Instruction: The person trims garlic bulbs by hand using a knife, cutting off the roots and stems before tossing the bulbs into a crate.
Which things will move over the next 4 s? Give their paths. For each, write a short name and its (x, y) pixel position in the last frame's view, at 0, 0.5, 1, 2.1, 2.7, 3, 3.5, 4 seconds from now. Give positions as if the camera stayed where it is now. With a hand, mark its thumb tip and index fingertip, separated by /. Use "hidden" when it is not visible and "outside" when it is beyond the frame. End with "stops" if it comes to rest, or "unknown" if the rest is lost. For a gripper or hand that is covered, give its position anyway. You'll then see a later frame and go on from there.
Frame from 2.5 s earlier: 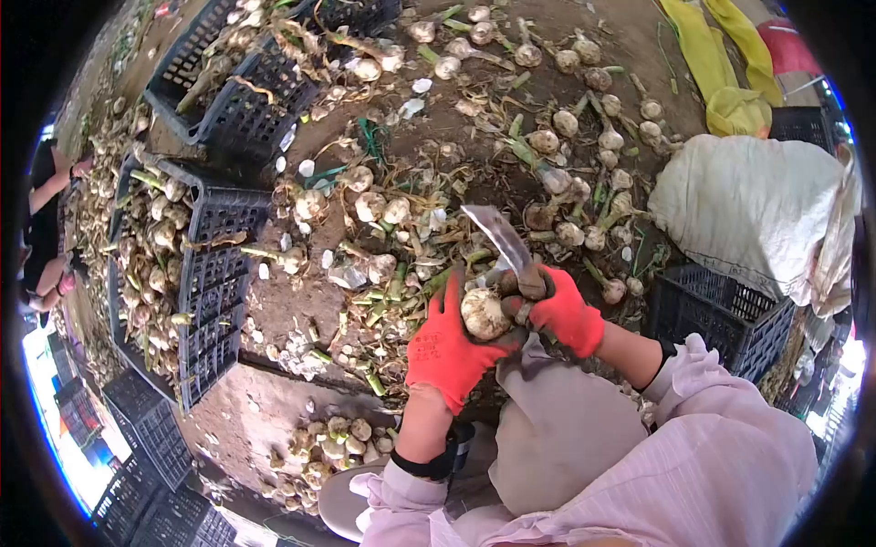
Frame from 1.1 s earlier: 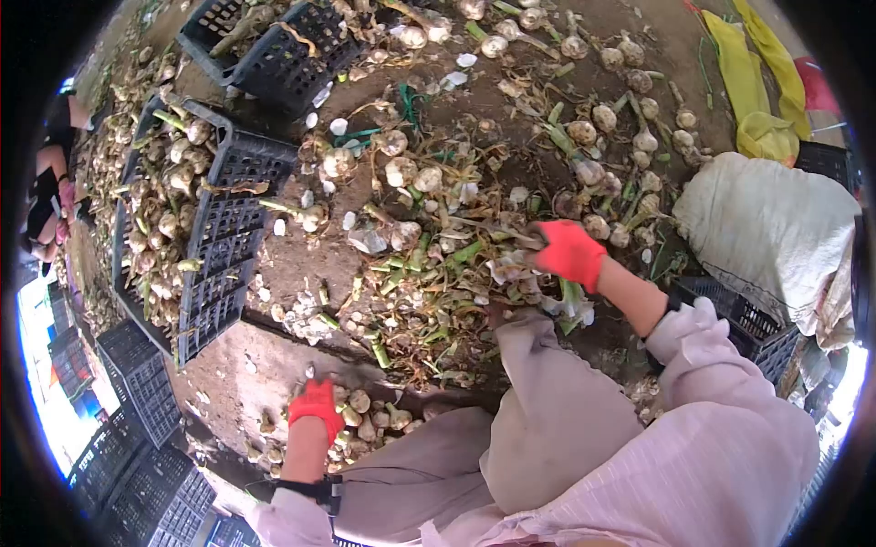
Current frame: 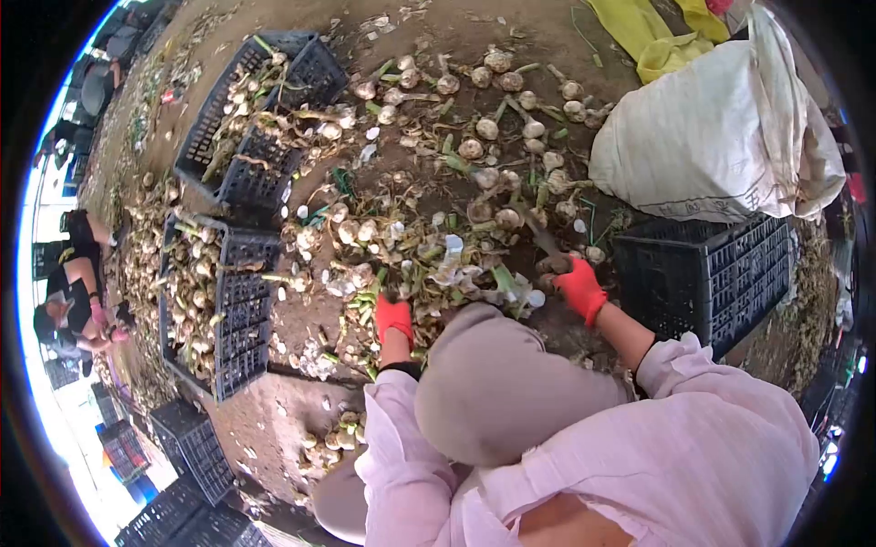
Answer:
curved knife: (542, 238) (547, 228) (495, 203) (558, 107) (468, 38) (401, 132) (381, 177) (433, 176)
garlic bulb: hidden hidden hidden hidden hidden hidden (392, 193) (416, 231)
left hand: (402, 300)/(391, 288) (409, 290)/(398, 277) (327, 255)/(321, 254) (140, 165)/(155, 160) (311, 281)/(321, 288) (340, 251)/(351, 251) (381, 250)/(389, 250) (439, 237)/(395, 215)
right hand: (547, 277)/(545, 264) (551, 267)/(546, 249) (510, 247)/(501, 231) (553, 139)/(553, 132) (478, 73)/(470, 65) (420, 156)/(412, 152) (403, 189)/(402, 176) (438, 226)/(422, 219)

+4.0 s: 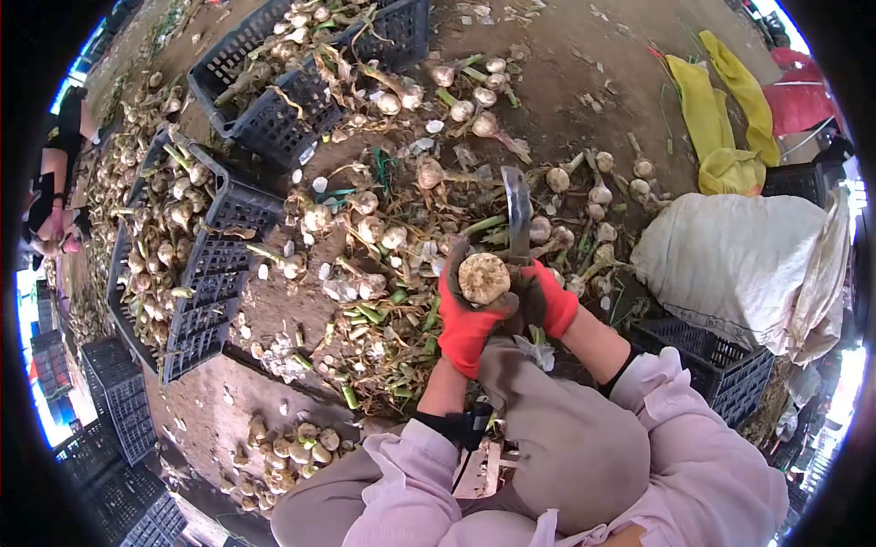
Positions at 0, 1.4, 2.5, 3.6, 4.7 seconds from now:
curved knife: (519, 219) (500, 244) (472, 234) (462, 340) (462, 325)
garlic bulb: (483, 278) (477, 326) hidden hidden hidden
garlic bulb: hidden (462, 245) (459, 245) (472, 317) (476, 333)
left hand: (509, 296)/(460, 246) (494, 348)/(456, 285) (293, 475)/(279, 447) (495, 343)/(496, 322) (484, 373)/(504, 340)
right hand: (506, 278)/(486, 261) (515, 324)/(487, 303) (491, 261)/(471, 232) (518, 330)/(509, 304) (524, 312)/(504, 299)

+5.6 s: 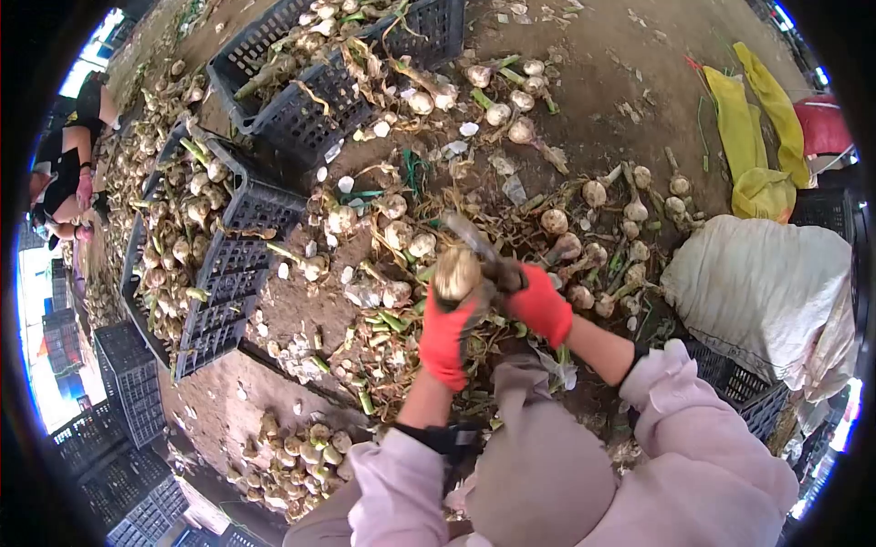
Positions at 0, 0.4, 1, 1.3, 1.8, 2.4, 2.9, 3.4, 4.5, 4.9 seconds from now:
curved knife: (475, 242) (478, 350) (527, 253) (513, 319) (547, 307) (536, 186) (492, 331) (556, 269) (592, 264) (541, 232)
garlic bulb: (456, 271) (484, 326) (507, 341) (503, 350) (510, 373) hidden hidden hidden hidden hidden
garlic bulb: (554, 220) (554, 220) (554, 220) (554, 220) (554, 220) (541, 228) (484, 322) (474, 363) hidden hidden
garlic bulb: (568, 246) (568, 246) (568, 246) (568, 246) (568, 246) (568, 246) (568, 246) (568, 246) (568, 246) (548, 248)
left hand: (480, 295)/(456, 262) (511, 354)/(481, 314) (533, 361)/(494, 296) (521, 367)/(503, 316) (499, 413)/(532, 379) (474, 345)/(456, 311) (513, 344)/(492, 305) (483, 371)/(481, 338) (371, 444)/(374, 424) (494, 318)/(480, 289)
right hand: (494, 293)/(485, 268) (542, 343)/(527, 311) (552, 329)/(529, 301) (546, 347)/(530, 318) (571, 322)/(559, 302) (554, 232)/(543, 214) (557, 338)/(539, 307) (565, 298)/(554, 274) (605, 288)/(602, 266) (554, 255)/(549, 231)

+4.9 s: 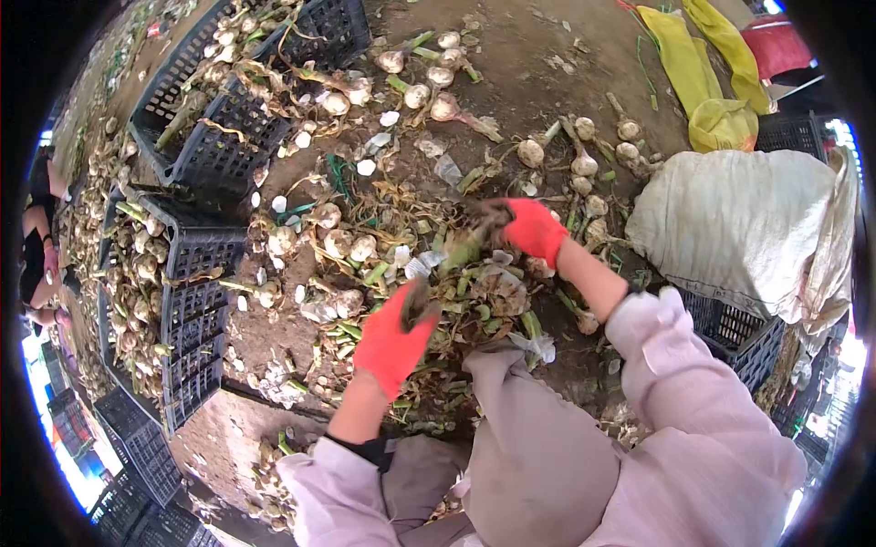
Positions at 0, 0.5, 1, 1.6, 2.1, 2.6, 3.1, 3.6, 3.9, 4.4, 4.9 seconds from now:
curved knife: (479, 209) (541, 207) (546, 221) (540, 228) (569, 231) (543, 208) (563, 235) (439, 358) (500, 241) (491, 311) (552, 285)
garlic bulb: (490, 224) (432, 327) (373, 333) (141, 94) hidden hidden hidden hidden hidden hidden hidden
garlic bulb: hidden hidden hidden hidden hidden (546, 234) (457, 291) (444, 331) (446, 359) (467, 343) hidden
left hand: (437, 314)/(419, 286) (462, 350)/(426, 289) (388, 345)/(376, 309) (86, 152)/(130, 118) (332, 395)/(322, 378) (348, 467)/(326, 453) (479, 308)/(475, 272) (485, 345)/(453, 309) (492, 363)/(460, 321) (488, 354)/(475, 307) (443, 409)/(460, 376)
right hand: (497, 230)/(488, 206) (504, 296)/(476, 256) (533, 287)/(500, 257) (539, 286)/(508, 267) (564, 282)/(545, 265) (550, 232)/(552, 207) (518, 314)/(500, 276) (504, 341)/(490, 314) (539, 284)/(524, 261) (511, 339)/(492, 309) (563, 297)/(555, 274)

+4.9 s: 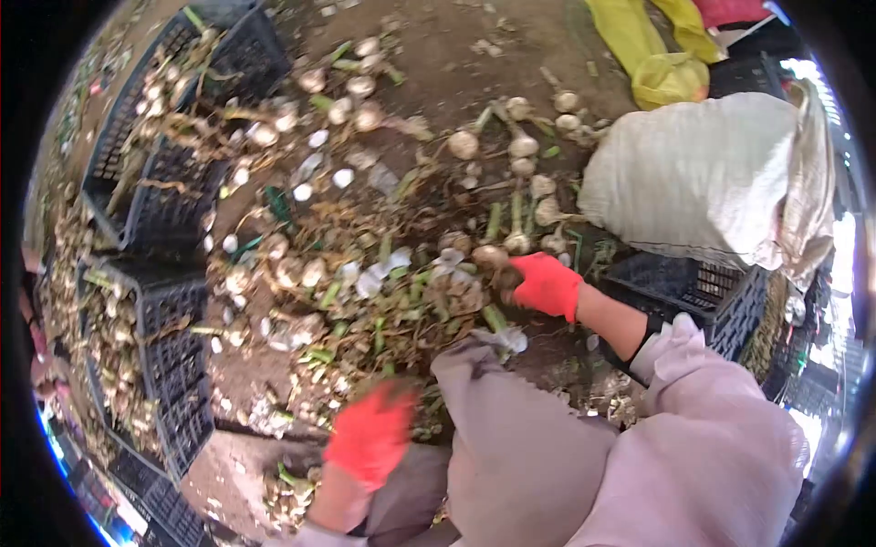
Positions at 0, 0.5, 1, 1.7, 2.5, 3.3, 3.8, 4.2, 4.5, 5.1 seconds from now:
curved knife: (501, 278) (543, 206) (416, 357) (432, 244) (527, 291) (430, 241) (419, 362) (472, 212) (413, 348) (482, 217)
garlic bulb: (549, 211) (504, 227) (403, 335) (425, 340) hidden hidden hidden hidden hidden hidden
garlic bulb: (490, 256) (490, 256) (490, 256) (490, 256) (490, 256) (423, 314) (432, 334) (420, 350) hidden hidden
garlic bulb: (517, 243) (517, 243) (517, 243) (517, 243) (517, 243) (517, 243) (517, 243) (517, 243) (517, 243) (473, 289)
left hand: (404, 421)/(414, 387) (429, 329)/(429, 312) (439, 354)/(395, 318) (451, 353)/(393, 309) (387, 439)/(395, 411) (445, 337)/(402, 285) (451, 359)/(434, 333) (443, 366)/(402, 320) (461, 372)/(480, 336) (345, 483)/(329, 460)
right hand: (514, 288)/(503, 265) (528, 244)/(523, 228) (478, 335)/(449, 304) (468, 323)/(443, 298) (541, 308)/(524, 290) (476, 331)/(443, 310) (482, 334)/(454, 306) (500, 271)/(486, 252) (489, 316)/(458, 302) (511, 246)/(489, 216)

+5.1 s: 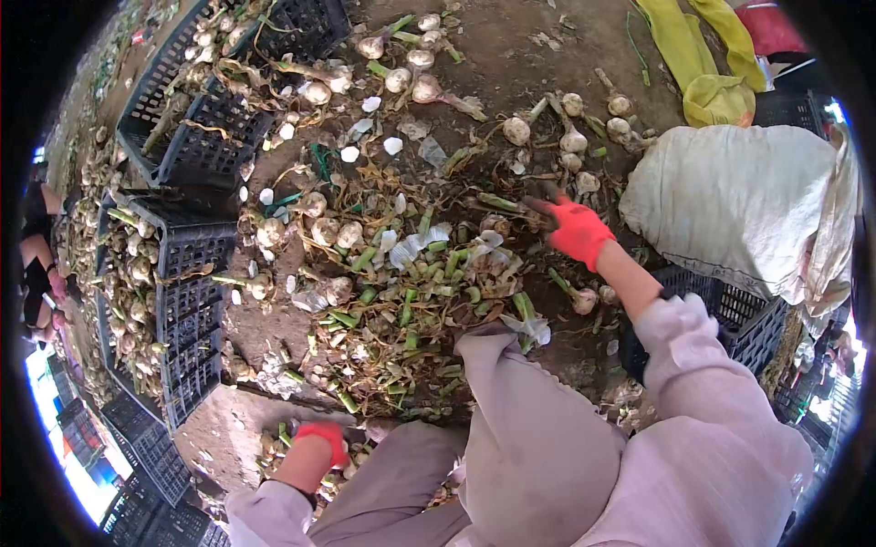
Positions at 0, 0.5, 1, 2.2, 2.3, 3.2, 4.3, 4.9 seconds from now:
curved knife: (528, 204) (468, 233) (445, 344) (525, 265) (565, 231) (514, 243) (465, 299) (443, 342)
garlic bulb: (499, 262) (468, 305) (459, 314) (480, 356) (481, 359) (440, 350) hidden hidden
garlic bulb: (584, 301) (584, 301) (584, 301) (584, 301) (584, 301) hidden (444, 319) (451, 327)
left hand: (349, 453)/(335, 427) (498, 329)/(462, 262) (498, 340)/(455, 289) (499, 362)/(513, 334) (487, 362)/(490, 313) (468, 355)/(444, 320) (465, 338)/(436, 293) (477, 355)/(460, 323)
right hand: (553, 236)/(535, 203) (512, 312)/(490, 312) (522, 327)/(495, 289) (561, 269)/(554, 254) (566, 248)/(564, 235) (547, 268)/(540, 244) (517, 307)/(500, 277) (497, 321)/(488, 293)

